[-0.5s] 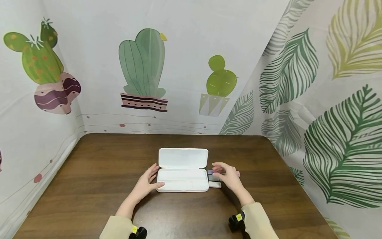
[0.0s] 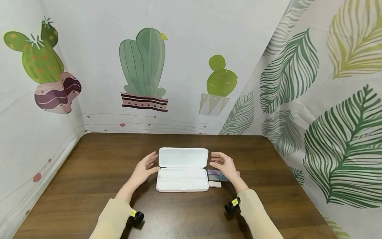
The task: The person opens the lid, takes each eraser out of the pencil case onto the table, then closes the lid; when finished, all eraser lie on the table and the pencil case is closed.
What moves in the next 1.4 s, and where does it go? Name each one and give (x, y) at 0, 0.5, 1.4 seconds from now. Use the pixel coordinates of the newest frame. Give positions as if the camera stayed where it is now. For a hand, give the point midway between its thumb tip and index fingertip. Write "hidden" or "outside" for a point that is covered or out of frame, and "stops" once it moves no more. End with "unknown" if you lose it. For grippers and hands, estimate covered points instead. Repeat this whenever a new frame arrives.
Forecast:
left hand: (158, 160) (160, 151) unknown

